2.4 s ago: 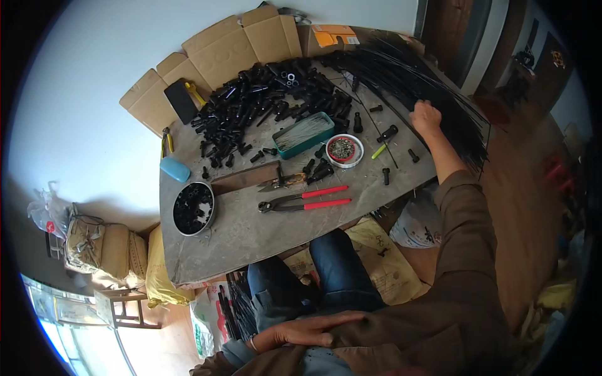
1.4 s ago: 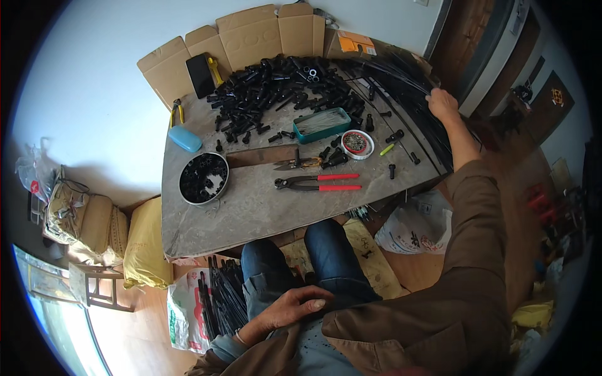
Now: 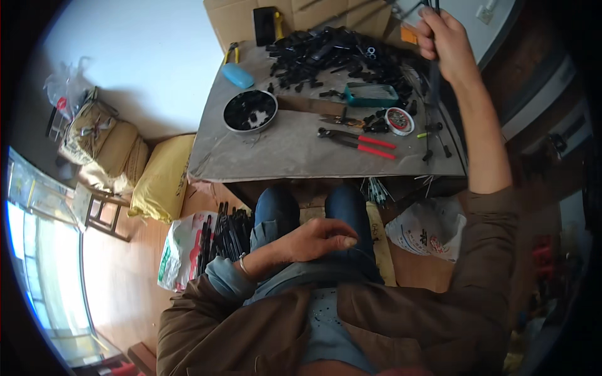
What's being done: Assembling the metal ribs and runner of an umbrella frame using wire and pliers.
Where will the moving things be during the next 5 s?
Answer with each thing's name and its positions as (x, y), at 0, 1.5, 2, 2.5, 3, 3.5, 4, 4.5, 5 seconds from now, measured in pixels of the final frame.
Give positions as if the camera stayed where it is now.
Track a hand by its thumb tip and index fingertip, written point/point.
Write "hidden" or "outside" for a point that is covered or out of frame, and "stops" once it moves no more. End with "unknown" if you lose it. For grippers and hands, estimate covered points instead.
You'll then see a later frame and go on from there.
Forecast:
bundle of black umbrella ribs: (435, 55) (338, 102) (337, 96) (344, 88) (301, 128) (313, 123) (310, 144) (302, 137) (310, 133)
left hand: (352, 244)/(356, 239) (343, 60)/(352, 74) (342, 58)/(359, 70) (355, 90)/(366, 88) (312, 151)/(330, 148) (322, 160)/(330, 153) (311, 195)/(313, 134) (313, 118)/(320, 115) (327, 115)/(340, 113)
right hand: (424, 10)/(422, 19) (345, 144)/(337, 139) (360, 140)/(365, 121) (377, 133)/(383, 111) (314, 100)/(306, 93) (311, 74)/(293, 72) (298, 153)/(289, 151) (331, 124)/(318, 113) (371, 94)/(374, 94)

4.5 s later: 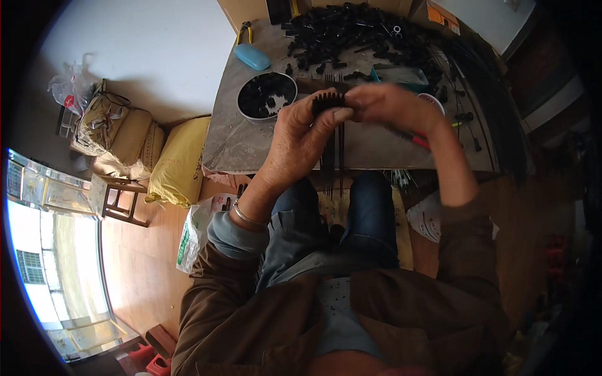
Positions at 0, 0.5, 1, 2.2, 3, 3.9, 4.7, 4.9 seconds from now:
bundle of black umbrella ribs: (331, 127) (342, 126) (340, 130) (345, 133) (347, 137) (346, 140) stops
thin metal wire: hidden hidden (375, 95) (386, 91) (389, 96) (376, 93) stops
left hand: (347, 109)/(354, 105) (363, 108)/(377, 104) (356, 100)/(368, 95) (367, 102)/(380, 98) (374, 116)/(385, 98) (370, 130)/(377, 108) stops
right hand: (363, 112)/(349, 98) (403, 78)/(407, 77) (387, 104)/(390, 95) (409, 96)/(404, 89) (406, 94)/(399, 88) (385, 96)/(384, 89) stops

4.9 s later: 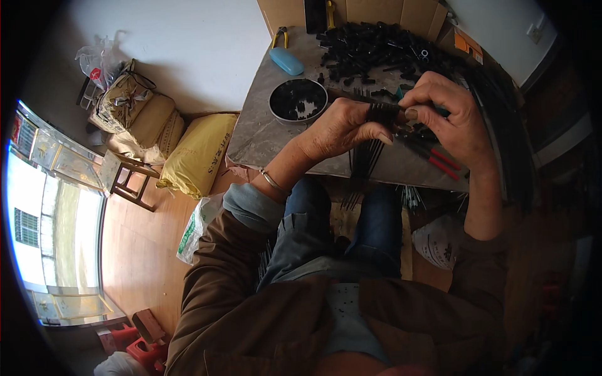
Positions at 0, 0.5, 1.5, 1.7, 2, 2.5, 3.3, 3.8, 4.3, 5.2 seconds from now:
bundle of black umbrella ribs: (367, 150) (366, 150) (366, 149) (367, 152) (372, 151) (372, 149) (374, 158) (376, 163) stops
thin metal wire: (400, 108) (394, 106) (386, 103) (389, 94) (393, 84) (396, 73) (422, 107) (441, 115) (444, 110) (439, 106)
left hand: (391, 143)/(397, 123) (387, 139)/(397, 118) (388, 138)/(386, 124) (387, 133)/(375, 123) (373, 174)/(372, 141) (374, 182)/(370, 130) (366, 190)/(364, 137) stops
right hand: (411, 111)/(408, 103) (405, 108)/(399, 102) (395, 109)/(387, 96) (371, 126)/(365, 93) (373, 100)/(384, 99) (396, 86)/(393, 82) (431, 84)/(432, 82) (376, 95)/(373, 92) stops

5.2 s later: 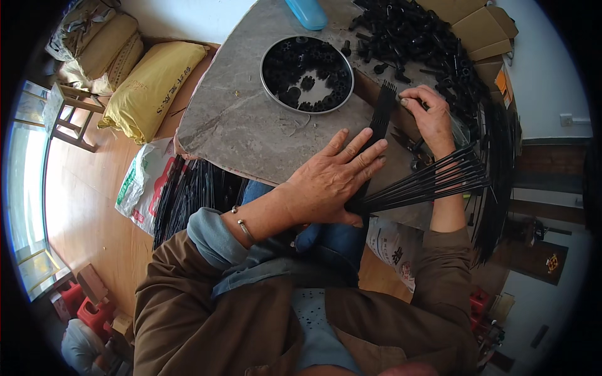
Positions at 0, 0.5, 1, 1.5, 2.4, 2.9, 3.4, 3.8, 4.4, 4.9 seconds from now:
thin metal wire: (484, 176) (483, 171) (479, 160) (475, 158) (463, 183) (466, 181) (467, 181) (468, 180) (464, 180) (455, 168)
thin metal wire: (399, 97) (397, 91) (396, 87) (398, 93) (423, 127) (423, 121) (423, 118) (419, 112) (418, 110) (414, 112)
right hand: (407, 100)/(405, 95) (402, 93)/(400, 88) (401, 87)/(401, 78) (403, 94)/(402, 88) (414, 107)/(411, 101) (408, 103)/(403, 98) (409, 103)/(404, 98) (406, 100)/(404, 97) (409, 98)/(409, 90) (410, 115)/(409, 98)

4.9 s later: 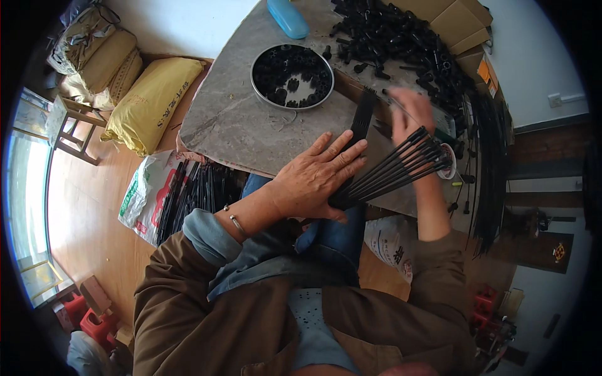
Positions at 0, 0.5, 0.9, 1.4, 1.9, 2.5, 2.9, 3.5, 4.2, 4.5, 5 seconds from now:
bundle of black umbrella ribs: (365, 185) (317, 129) (327, 243) (356, 212) (335, 180) (370, 232) (348, 256) (349, 262) (347, 267) (345, 260) (339, 260)
thin metal wire: (438, 150) hidden hidden hidden hidden (424, 176) (368, 210) (355, 209) (373, 211) (376, 207) hidden
thin metal wire: (393, 102) hidden hidden hidden hidden (388, 229) (350, 213) (375, 224) (379, 218) stops
left hand: (342, 216)/(363, 159) (422, 93)/(428, 42) (318, 251)/(322, 231) (338, 227)/(331, 230) (343, 210)/(346, 210) (377, 239)/(379, 238) (371, 224)/(376, 214) (365, 227)/(373, 212) (363, 225)/(372, 214) (360, 220)/(368, 207) (358, 222)/(363, 212)
right hand: (391, 107)/(388, 91) (347, 225)/(335, 213) (329, 253)/(328, 254) (328, 285)/(314, 265) (294, 238)/(290, 233) (382, 231)/(371, 224) (480, 320)/(457, 327) (399, 217)/(389, 220) (395, 209)/(387, 209) (400, 206)/(391, 205) (345, 234)/(337, 223)

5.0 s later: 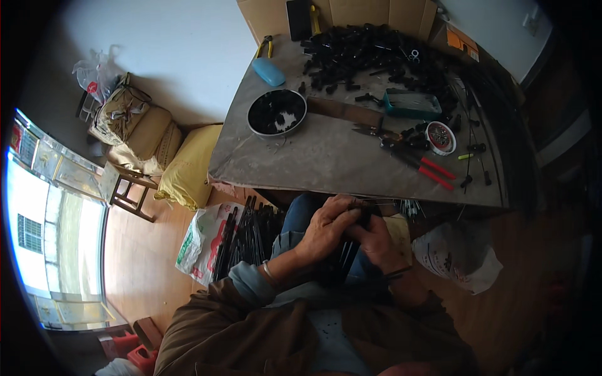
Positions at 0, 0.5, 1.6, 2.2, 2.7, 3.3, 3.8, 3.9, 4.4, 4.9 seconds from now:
bundle of black umbrella ribs: (346, 252) (357, 236) (360, 233) (325, 259) stops
thin metal wire: (376, 204) hidden hidden (336, 209) (342, 208) stops
black plastic umbrella runner: hidden hidden (354, 128) (299, 186) (302, 182) (300, 183) (300, 185) (299, 184) (297, 184) (295, 181)
left hand: (352, 210)/(360, 203) (359, 65)/(352, 62) (368, 146)/(370, 142) (313, 189)/(323, 181) (319, 186)/(327, 179) (318, 186)/(320, 186) (320, 186)/(323, 186) (321, 187)/(323, 186) (319, 189)/(321, 189) (317, 185)/(320, 182)
right hand: (348, 227)/(342, 219) (361, 216)/(352, 210) (359, 215)/(350, 214) (327, 225)/(323, 223) (329, 226)/(326, 224) (327, 224)/(322, 222) (327, 224)/(324, 222) (328, 225)/(324, 222) (327, 227)/(321, 223) (323, 224)/(319, 219)

